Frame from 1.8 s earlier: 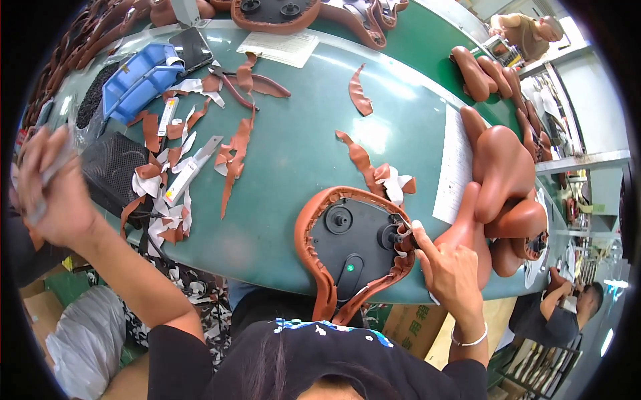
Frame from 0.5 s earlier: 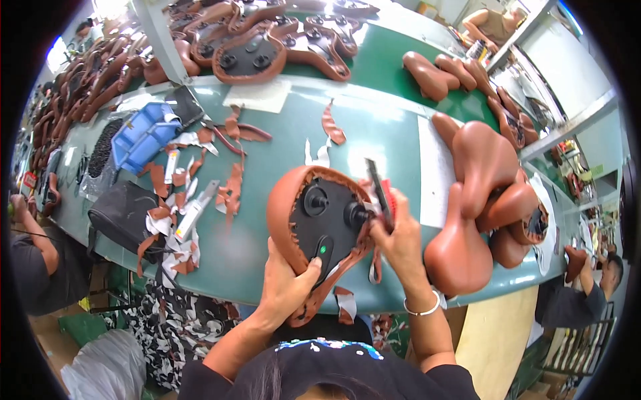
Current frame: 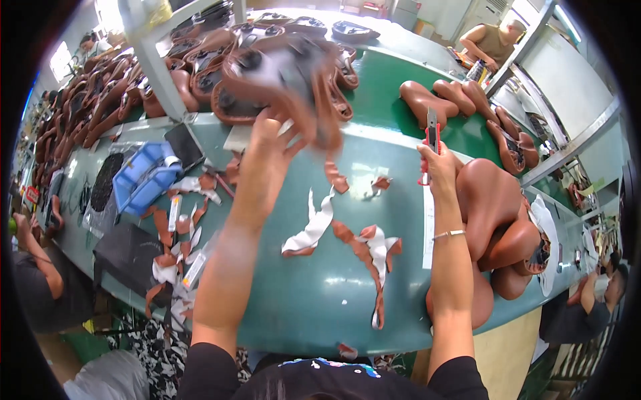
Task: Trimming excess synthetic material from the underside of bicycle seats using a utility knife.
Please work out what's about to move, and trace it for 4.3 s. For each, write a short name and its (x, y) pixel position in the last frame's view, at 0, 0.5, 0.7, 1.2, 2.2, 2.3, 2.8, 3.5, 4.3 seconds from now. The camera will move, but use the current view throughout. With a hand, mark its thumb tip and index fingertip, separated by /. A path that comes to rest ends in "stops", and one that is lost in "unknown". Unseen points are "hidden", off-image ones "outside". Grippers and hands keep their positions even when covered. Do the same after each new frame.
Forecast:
red utility knife: (432, 138) (442, 115) (430, 120) (386, 283) (381, 249) (408, 243) (359, 294) (356, 275) (369, 262)
brown bicycle seat: (285, 80) (298, 38) stops
brown bicycle seat: (426, 103) (421, 97) (391, 128) (296, 280) (291, 316) (295, 318) (303, 321) (297, 297) (326, 308)
brown and white trim strip: hidden hidden hidden hidden hidden hidden (326, 292) (319, 239) (271, 315)
left hand: (295, 138)/(305, 126) (357, 193)/(349, 182) (328, 172)/(328, 167) (282, 239)/(280, 232) (258, 300)/(243, 286) (258, 299)/(234, 284) (330, 299)/(323, 299) (318, 248)/(307, 243) (211, 318)/(239, 356)
right hand: (421, 146)/(427, 144) (438, 105)/(447, 107) (414, 138)/(419, 126) (378, 304)/(378, 277) (364, 271)/(376, 245) (384, 265)/(392, 246) (379, 305)/(364, 281) (367, 291)/(359, 264) (398, 263)/(370, 259)

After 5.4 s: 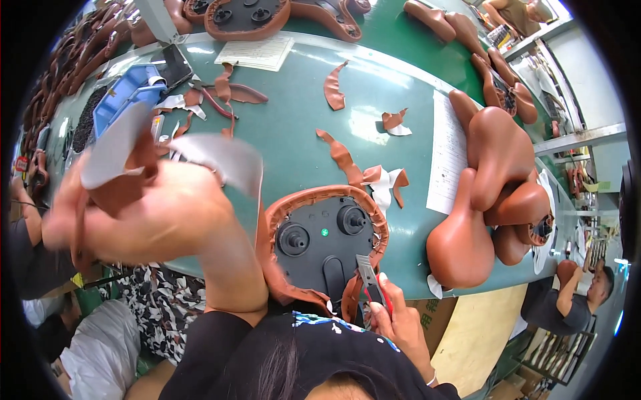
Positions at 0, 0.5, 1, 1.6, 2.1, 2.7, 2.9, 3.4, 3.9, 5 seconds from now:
red utility knife: (374, 287) (468, 188) (434, 34) (445, 40) (402, 217) (363, 259) (389, 220) (377, 215) (365, 245) (378, 229)
brown bicycle seat: (322, 245) (297, 31) outside outside hidden hidden hidden hidden hidden hidden
brown bicycle seat: (432, 20) (432, 20) (432, 20) (405, 34) (308, 195) (291, 210) (291, 229) (295, 244) (296, 238) (302, 242)
brown and white trim strip: (150, 155) (380, 156) stops
brown and white trim strip: hidden hidden hidden hidden hidden hidden hidden (337, 204) (268, 163) (285, 186)
left hand: (147, 127)/(148, 109) (270, 75)/(279, 89) (350, 121)/(340, 120) (337, 99)/(331, 99) (298, 142)/(302, 134) (266, 166)/(267, 157) (256, 187)/(254, 177) (338, 212)/(334, 203) (310, 181)/(310, 190) (269, 194)/(271, 169)
right hand: (375, 308)/(381, 278) (460, 209)/(475, 182) (427, 28)/(429, 30) (423, 58)/(425, 43) (392, 238)/(398, 207) (367, 279)/(377, 246) (374, 229)/(393, 197) (370, 243)/(387, 203) (370, 271)/(373, 241) (398, 248)/(385, 225)

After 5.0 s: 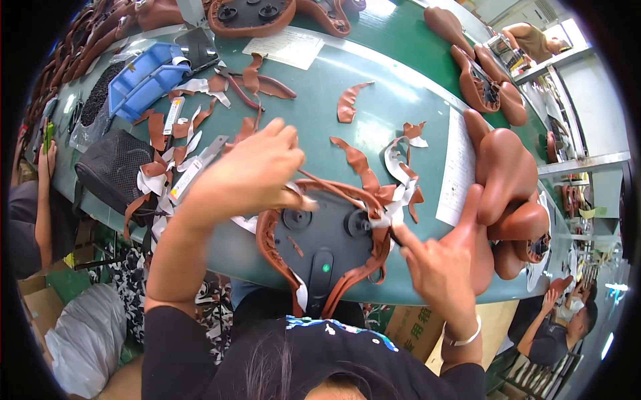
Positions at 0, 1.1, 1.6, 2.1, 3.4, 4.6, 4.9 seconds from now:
red utility knife: (393, 233) (416, 198) (362, 261) (485, 162) (467, 55) (379, 250) (413, 257)
brown bicycle seat: (322, 240) (323, 217) (311, 211) (321, 195) outside stops
brown bicycle seat: (447, 27) (447, 27) (447, 27) (447, 27) (420, 36) (313, 216) (301, 231)
brown and white trim strip: (301, 182) (219, 214) stops
left hand: (292, 188)/(294, 163) (316, 220)/(317, 196) (333, 245)/(335, 238) (298, 134)/(284, 148) (390, 112)/(381, 78) (297, 171)/(285, 157) (272, 203)/(259, 180)
right hand: (410, 252)/(400, 229) (379, 220)/(426, 186) (379, 280)/(355, 259) (467, 171)/(474, 158) (460, 78)/(473, 65) (380, 274)/(384, 244) (386, 272)/(413, 238)

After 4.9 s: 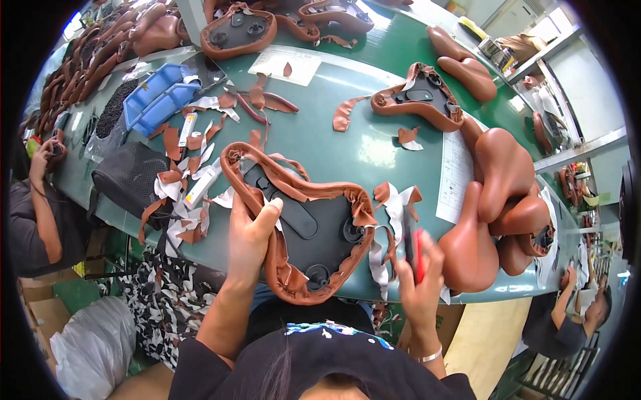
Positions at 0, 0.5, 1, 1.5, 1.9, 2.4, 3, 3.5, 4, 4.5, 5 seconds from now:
red utility knife: (414, 250) (425, 185) (376, 243) (391, 231) (362, 243) (361, 197) (407, 169) (378, 227) (430, 247) (469, 61) (407, 30)
brown bicycle seat: (306, 228) (318, 235) (320, 237) (303, 195) (303, 216) (297, 226) (323, 221) (325, 219) (331, 222) outside outside
brown bicycle seat: (448, 44) (448, 44) (448, 44) (448, 44) (448, 44) (448, 44) (448, 44) (448, 44) (448, 44) (448, 44) outside
brown and white trim strip: hidden (374, 220) (301, 160) (313, 128) stops
left hand: (278, 202)/(266, 183) (329, 220)/(324, 183) (314, 159)/(317, 167) (289, 199)/(293, 159) (307, 237)/(274, 209) (285, 253)/(271, 235) (362, 187)/(358, 181) (277, 115)/(286, 135) (301, 173)/(294, 169) (359, 112)/(354, 111) (368, 135)/(365, 133)
right hand: (389, 265)/(412, 232) (396, 210)/(408, 180) (380, 268)/(383, 236) (394, 245)/(405, 216) (369, 272)/(372, 238) (360, 219)/(372, 184) (402, 186)/(411, 153) (384, 256)/(382, 222) (409, 260)/(422, 235) (454, 52)/(456, 56) (408, 19)/(409, 24)

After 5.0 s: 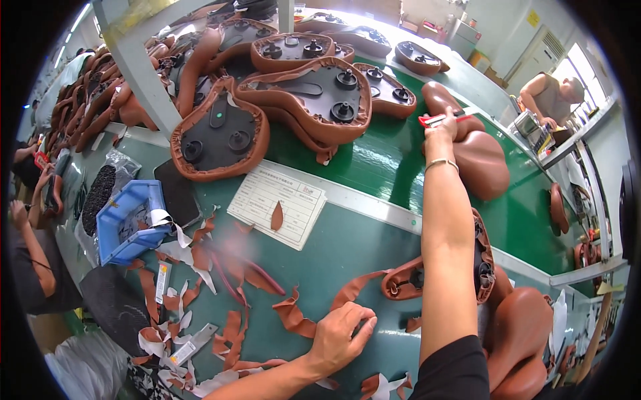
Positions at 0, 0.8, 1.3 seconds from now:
red utility knife: (444, 119) outside outside
brown bicycle seat: (445, 107) (326, 373) (296, 396)
left hand: (371, 319)/(368, 315) (295, 357)/(301, 332) (307, 372)/(300, 356)
right hand: (447, 105)/(446, 110) outside outside

